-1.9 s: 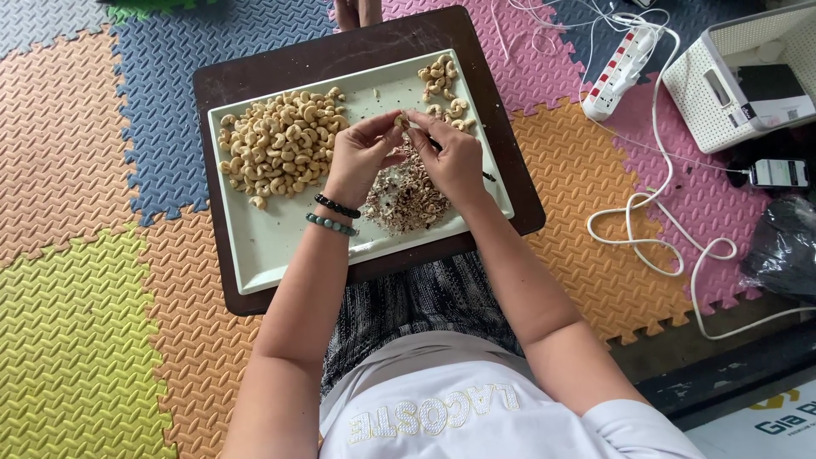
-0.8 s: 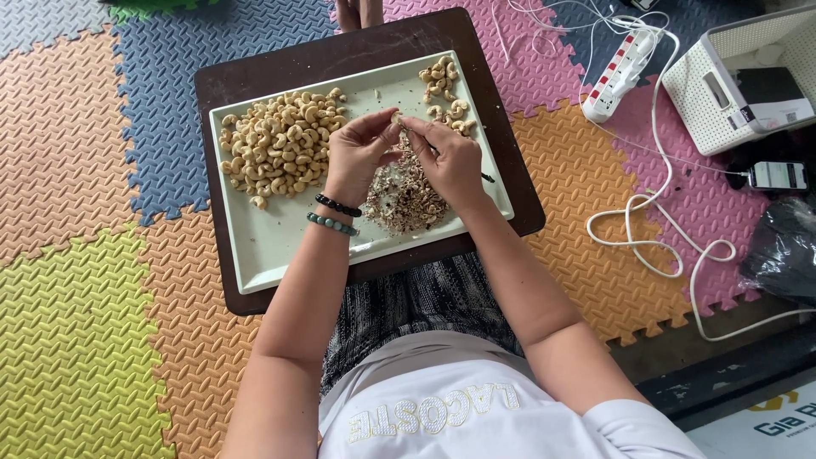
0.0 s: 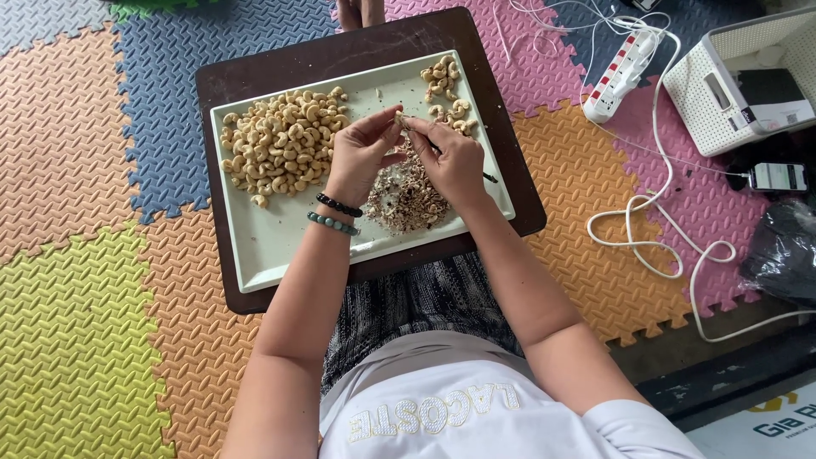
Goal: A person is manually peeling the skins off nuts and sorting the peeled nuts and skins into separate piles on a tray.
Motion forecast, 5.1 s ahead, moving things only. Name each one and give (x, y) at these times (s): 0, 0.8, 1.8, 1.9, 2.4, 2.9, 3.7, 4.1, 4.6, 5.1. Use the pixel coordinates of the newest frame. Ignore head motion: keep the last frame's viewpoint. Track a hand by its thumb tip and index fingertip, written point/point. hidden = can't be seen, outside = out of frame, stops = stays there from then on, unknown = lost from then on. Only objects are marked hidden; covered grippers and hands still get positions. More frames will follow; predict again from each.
small black-handled peeling knife: (447, 154) (450, 154) (451, 156) (451, 157) (452, 154) (482, 138) (474, 137) (471, 136) (451, 149) (452, 149)
cashew nut: (399, 117) (402, 120) (406, 122) (405, 123) (406, 120) (375, 148) (326, 190) stops
left hand: (398, 126)/(395, 108) (399, 128)/(398, 111) (407, 129)/(402, 116) (409, 131)/(401, 118) (410, 133)/(402, 116) (378, 105)/(382, 99) (431, 139)/(424, 135) (422, 126)/(418, 117) (402, 127)/(397, 110) (405, 129)/(399, 115)
right hand: (412, 133)/(405, 125) (414, 134)/(408, 125) (415, 135)/(411, 124) (414, 136)/(409, 126) (418, 132)/(411, 123) (466, 109)/(464, 92) (461, 110)/(459, 93) (454, 109)/(455, 90) (416, 129)/(413, 113) (414, 129)/(407, 119)

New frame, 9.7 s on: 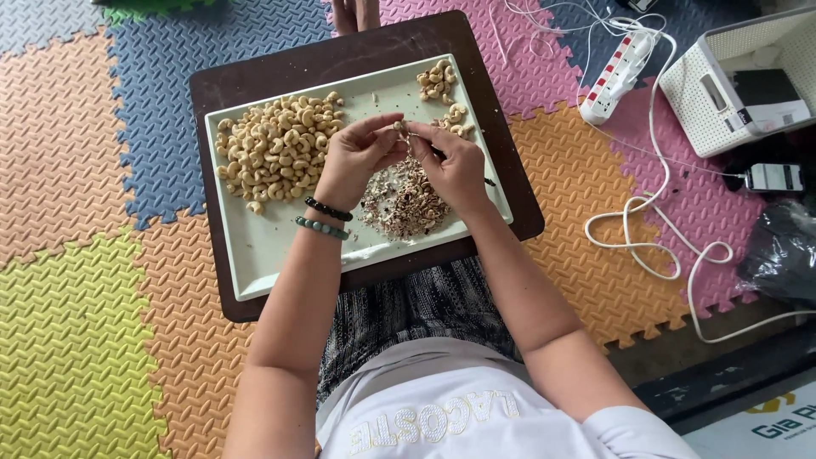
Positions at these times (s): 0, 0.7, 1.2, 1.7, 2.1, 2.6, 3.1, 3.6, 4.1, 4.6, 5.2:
small black-handled peeling knife: (445, 157) (449, 156) (448, 157) (441, 156) (442, 153) (445, 155) (447, 153) (448, 155) (450, 157) (452, 159) (492, 130)
left hand: (391, 133)/(393, 114) (399, 139)/(397, 119) (396, 135)/(398, 119) (386, 124)/(388, 115) (397, 132)/(392, 113) (399, 135)/(393, 116) (394, 133)/(394, 119) (396, 137)/(396, 121) (392, 135)/(394, 124) (386, 128)/(394, 126) (317, 109)/(306, 107)
right hand: (413, 138)/(408, 128) (411, 141)/(403, 129) (408, 141)/(403, 128) (407, 138)/(402, 123) (411, 134)/(405, 122) (407, 139)/(405, 124) (413, 132)/(408, 118) (408, 138)/(402, 129) (413, 137)/(407, 128) (414, 137)/(406, 127) (474, 107)/(480, 89)

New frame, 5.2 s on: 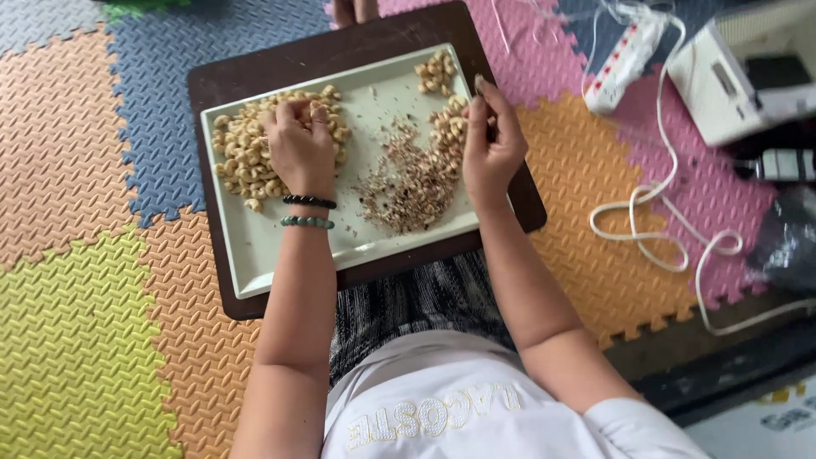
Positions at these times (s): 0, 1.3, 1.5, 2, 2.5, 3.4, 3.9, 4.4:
small black-handled peeling knife: (492, 128) (448, 156) (448, 156) (452, 156) (452, 152) (452, 155) stops
left hand: (319, 110)/(308, 108) (389, 127)/(389, 114) (399, 135)/(398, 119) (397, 128)/(399, 113) (398, 127)/(402, 120) (389, 122)/(400, 141) (381, 117)/(387, 150) (386, 120)/(384, 124)
right hand: (474, 105)/(479, 87) (412, 136)/(412, 127) (410, 137)/(406, 130) (415, 136)/(407, 123) (415, 132)/(404, 125) (417, 128)/(408, 119) (407, 137)/(401, 131) (404, 146)/(402, 138)

